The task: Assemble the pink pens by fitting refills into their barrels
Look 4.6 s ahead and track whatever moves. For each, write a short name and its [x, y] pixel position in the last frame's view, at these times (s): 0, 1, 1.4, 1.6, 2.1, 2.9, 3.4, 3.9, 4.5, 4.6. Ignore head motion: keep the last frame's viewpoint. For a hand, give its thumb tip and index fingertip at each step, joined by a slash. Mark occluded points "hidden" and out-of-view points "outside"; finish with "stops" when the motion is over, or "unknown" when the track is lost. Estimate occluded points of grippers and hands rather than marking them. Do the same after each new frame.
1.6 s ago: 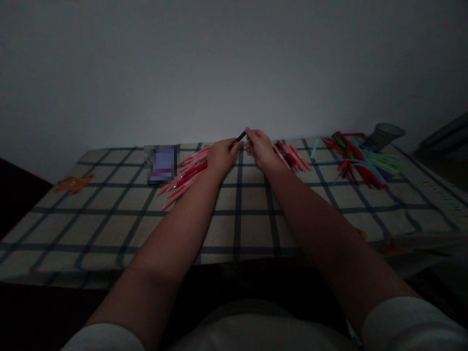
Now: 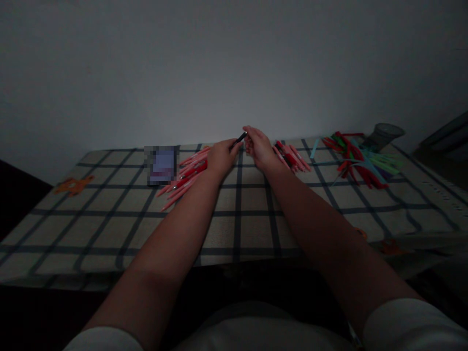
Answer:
black pen: [238, 140] [238, 140] [238, 140] [238, 140] [236, 139] [236, 140] [238, 144] [240, 137] [241, 137] [248, 131]
right hand: [241, 122]/[244, 134] [241, 123]/[242, 133] [238, 122]/[245, 134] [242, 120]/[244, 132] [249, 137]/[254, 142] [252, 145]/[250, 146] [272, 131]/[268, 133] [245, 128]/[243, 131] [239, 129]/[239, 134] [248, 121]/[247, 129]

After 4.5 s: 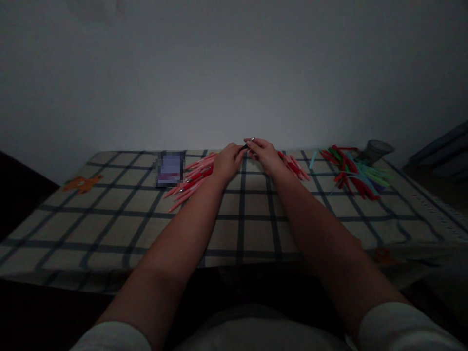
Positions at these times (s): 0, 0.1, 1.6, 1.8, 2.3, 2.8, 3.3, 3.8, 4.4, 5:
red pen: hidden hidden hidden hidden hidden [226, 169] [236, 165] stops
left hand: [245, 150]/[246, 149] [244, 149]/[246, 147] [249, 153]/[250, 155] [239, 146]/[241, 146] [227, 165]/[217, 167] [228, 175]/[220, 175] [232, 171]/[227, 172] [235, 168]/[234, 168] stops
right hand: [244, 139]/[244, 142] [253, 131]/[252, 138] [256, 155]/[256, 154] [243, 164]/[244, 165] [238, 172]/[239, 174] [242, 168]/[241, 170] [239, 164]/[246, 176] [243, 152]/[252, 170] stops

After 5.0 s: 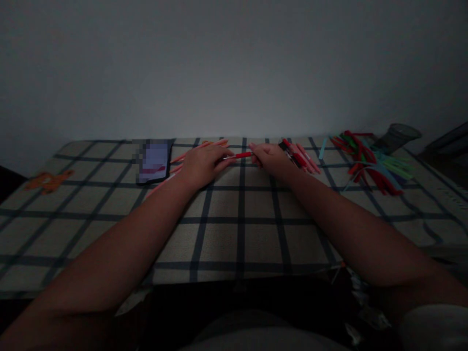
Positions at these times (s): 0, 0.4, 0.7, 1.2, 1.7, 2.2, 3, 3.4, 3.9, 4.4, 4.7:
right hand: [245, 141]/[254, 162] [243, 145]/[253, 158] [245, 145]/[253, 161] [247, 143]/[254, 160] [245, 150]/[252, 156] [247, 152]/[251, 154] [250, 146]/[256, 152] [256, 159]/[260, 161] [256, 161]/[256, 159] [256, 161]/[257, 160] [252, 159]/[252, 156]

